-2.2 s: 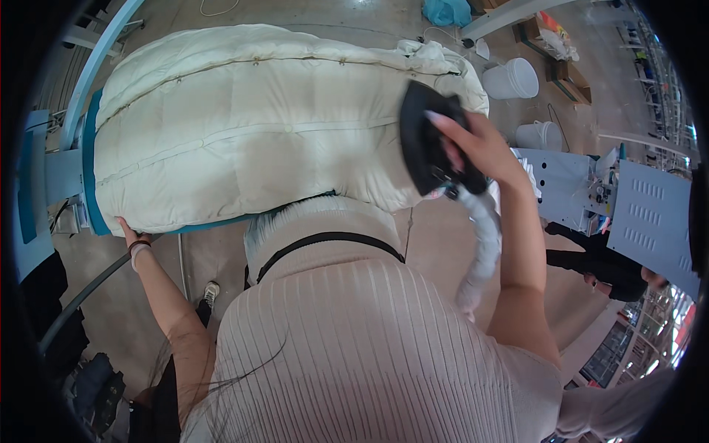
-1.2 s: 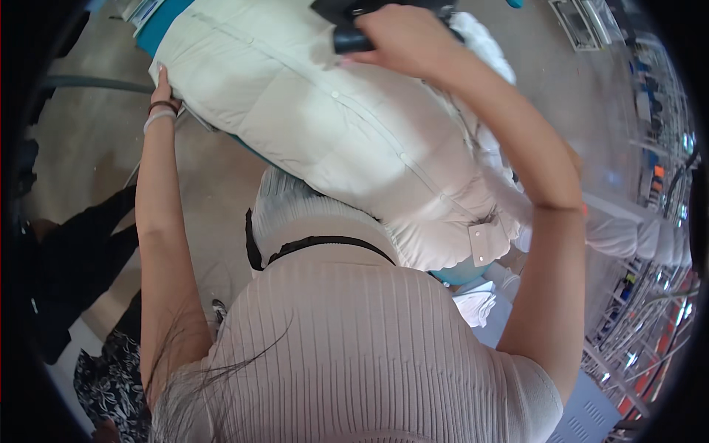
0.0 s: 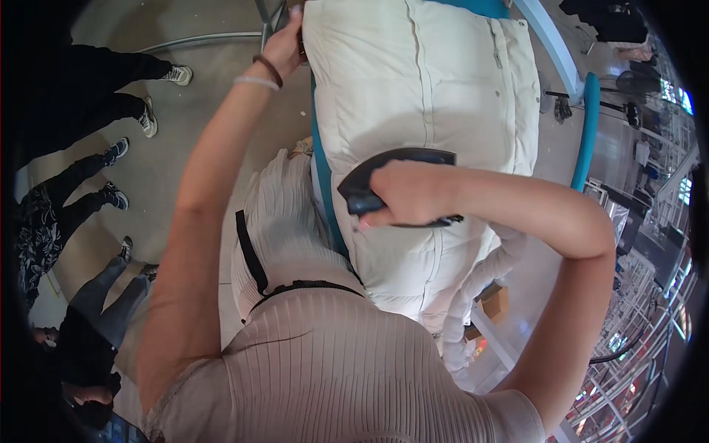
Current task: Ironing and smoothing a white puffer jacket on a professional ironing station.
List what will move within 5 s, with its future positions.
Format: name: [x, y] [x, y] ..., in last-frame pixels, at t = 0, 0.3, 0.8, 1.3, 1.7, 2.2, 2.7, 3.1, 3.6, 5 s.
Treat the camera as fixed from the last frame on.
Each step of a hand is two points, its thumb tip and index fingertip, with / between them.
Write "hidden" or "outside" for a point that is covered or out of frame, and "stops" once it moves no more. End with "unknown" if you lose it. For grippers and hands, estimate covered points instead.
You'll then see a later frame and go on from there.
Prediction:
white puffer jacket: [421, 138] [409, 175] [401, 187] [415, 194] [411, 200] [460, 314] [489, 437] [426, 283] [425, 319] [407, 295]
black steam iron: [397, 186] [421, 248] [438, 297] [408, 373] [377, 394] [386, 418] stops
left hand: [305, 16]/[321, 27] [299, 117]/[314, 145] [313, 119]/[304, 127] [277, 128]/[260, 140] [252, 128]/[238, 136] [174, 166]/[157, 126] unknown
right hand: [367, 224]/[395, 203] outside [395, 287]/[409, 284] [405, 359]/[391, 366] [393, 394]/[380, 395] [425, 346]/[426, 329] [446, 395]/[453, 382] [456, 333]/[459, 325] [368, 401]/[364, 396] [367, 384]/[366, 383]

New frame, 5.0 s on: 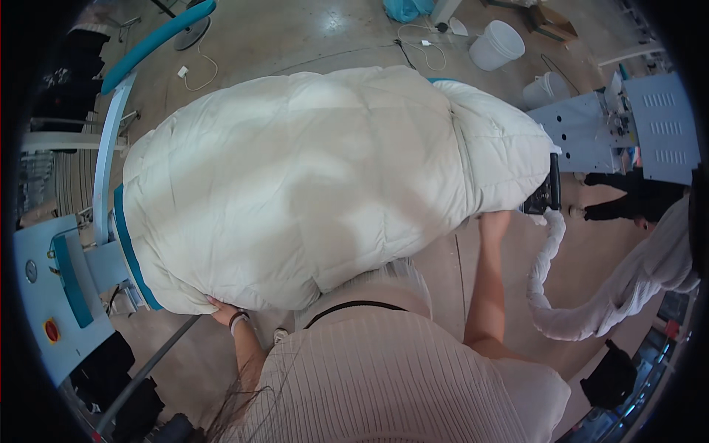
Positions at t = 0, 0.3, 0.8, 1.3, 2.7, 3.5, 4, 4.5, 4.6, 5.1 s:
white puffer jacket: [321, 183] [307, 177] [276, 198] [257, 197] [214, 236] [224, 203] [274, 191] [278, 196] [272, 193] [239, 200]
black steam iron: [544, 188] [539, 194] [573, 154] [172, 89] [107, 239] [233, 155] [389, 90] [396, 238] [367, 224] [258, 230]
left hand: [208, 294]/[209, 299] [207, 302]/[218, 300] [202, 316]/[212, 298] [216, 321]/[226, 317] [134, 267]/[145, 265] [187, 167]/[167, 144] [186, 295]/[194, 297] [247, 285]/[237, 278] [242, 280]/[226, 274] [189, 263]/[199, 258]
right hand: [497, 196]/[501, 194] [554, 158]/[559, 168] [576, 135]/[576, 142] [191, 104]/[209, 74] [102, 265]/[112, 238] [257, 127]/[301, 124] [389, 91]/[425, 82] [412, 265]/[419, 234] [396, 240]/[406, 208] [328, 232]/[327, 196]

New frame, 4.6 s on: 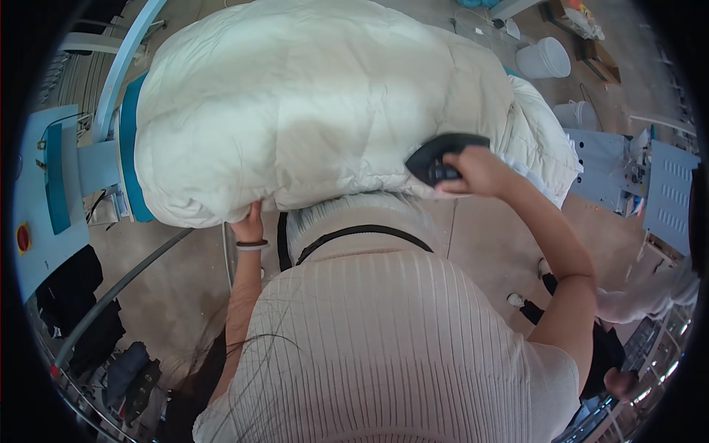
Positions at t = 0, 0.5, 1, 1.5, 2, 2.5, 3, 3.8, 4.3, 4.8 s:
white puffer jacket: [327, 111] [291, 107] [234, 136] [210, 152] [217, 152] [247, 161] [288, 130] [342, 89] [348, 94] [368, 78]
black steam iron: [445, 158] [404, 112] [256, 42] [142, 123] [223, 139] [208, 146] [416, 114] [503, 112] [559, 135] [570, 136]
left hand: [256, 198]/[240, 188] [201, 169]/[210, 168] [209, 199]/[221, 191] [172, 206]/[190, 188] [154, 206]/[167, 193] [203, 183]/[211, 172] [192, 148]/[203, 137] [163, 167]/[177, 163] [169, 183]/[185, 165] [176, 179]/[186, 181]
right hand: [444, 189]/[455, 164] [396, 157]/[401, 124] [233, 101]/[234, 67] [127, 171]/[130, 139] [201, 196]/[200, 167] [200, 203]/[195, 169] [386, 154]/[404, 127] [506, 103]/[521, 109] [562, 112]/[565, 126] [510, 123]/[516, 131]

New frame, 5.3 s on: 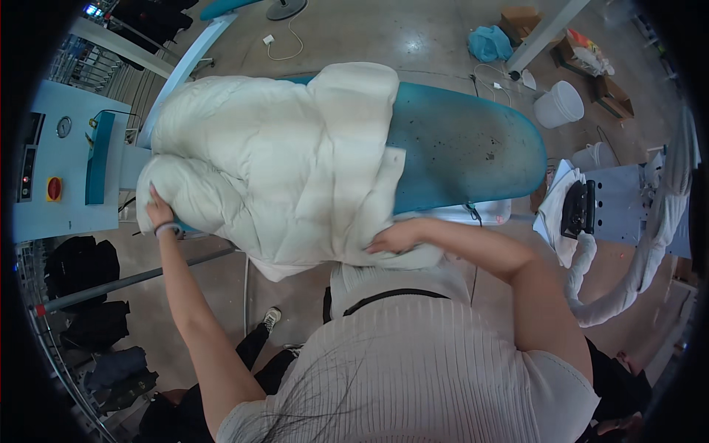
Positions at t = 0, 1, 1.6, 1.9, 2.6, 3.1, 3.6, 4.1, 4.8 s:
white puffer jacket: [282, 172] [219, 136] [258, 157] [258, 157] [258, 157] [278, 169] [267, 195] [252, 223] [161, 240]
black steam iron: [577, 209] [577, 209] [577, 209] [571, 221] [396, 131] [379, 145] [568, 198] [563, 193] [563, 193]
left hand: [149, 193]/[154, 204] [144, 83]/[131, 96] unknown
right hand: [366, 254]/[363, 254] [497, 109]/[514, 123] [576, 183]/[599, 195] [584, 202]/[584, 217] [382, 129]/[417, 138] [391, 129]/[428, 151] [577, 172]/[577, 196] [394, 67]/[401, 80] [549, 156]/[548, 131]

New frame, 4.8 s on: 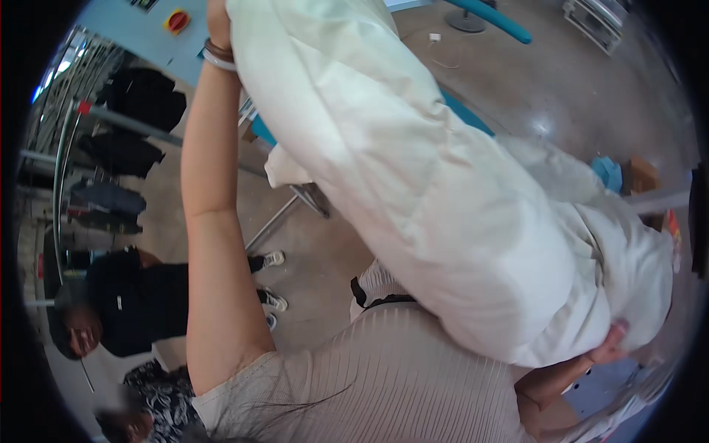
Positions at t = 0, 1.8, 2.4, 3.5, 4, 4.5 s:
white puffer jacket: [443, 188] [455, 177] [439, 170] stops
black steam iron: [582, 338] [582, 338] [582, 338] [530, 150] [524, 276] [544, 298]
left hand: outside [481, 38]/[473, 17] [479, 168]/[487, 149] [458, 238]/[457, 192] [441, 217]/[449, 183] [477, 222]/[511, 202]
right hand: [604, 310]/[612, 296] [549, 185]/[544, 190] [570, 292]/[571, 294] [510, 130]/[532, 146] [511, 298]/[530, 292] [540, 301]/[539, 313]

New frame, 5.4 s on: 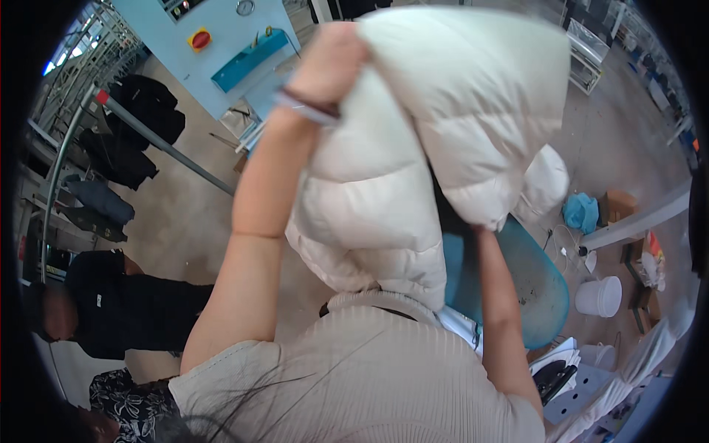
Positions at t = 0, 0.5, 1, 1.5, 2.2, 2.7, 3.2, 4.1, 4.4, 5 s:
white puffer jacket: [421, 155] [357, 205] [386, 214] [403, 207] [402, 206] [402, 206] [409, 212] [401, 204] [378, 196] [365, 158]
black steam iron: [554, 380] [554, 380] [554, 380] [554, 380] [543, 370] [469, 185] [493, 326] [553, 379] [566, 341] [566, 341]
left hand: [371, 39]/[388, 46] [168, 214]/[175, 188] [305, 127]/[295, 120] [458, 199]/[467, 179] [442, 141]/[451, 143] [398, 232]/[397, 265] [453, 233]/[456, 236] [442, 243]/[449, 243] [394, 243]/[395, 244] [252, 152]/[249, 149]
right hand: [492, 216]/[485, 204] [491, 183]/[476, 179] [479, 229]/[478, 236] [520, 260]/[520, 264] [559, 352]/[554, 365] [445, 166]/[462, 180] [465, 348]/[481, 340] [582, 358]/[564, 373] [510, 214]/[524, 191] [492, 168]/[479, 156]

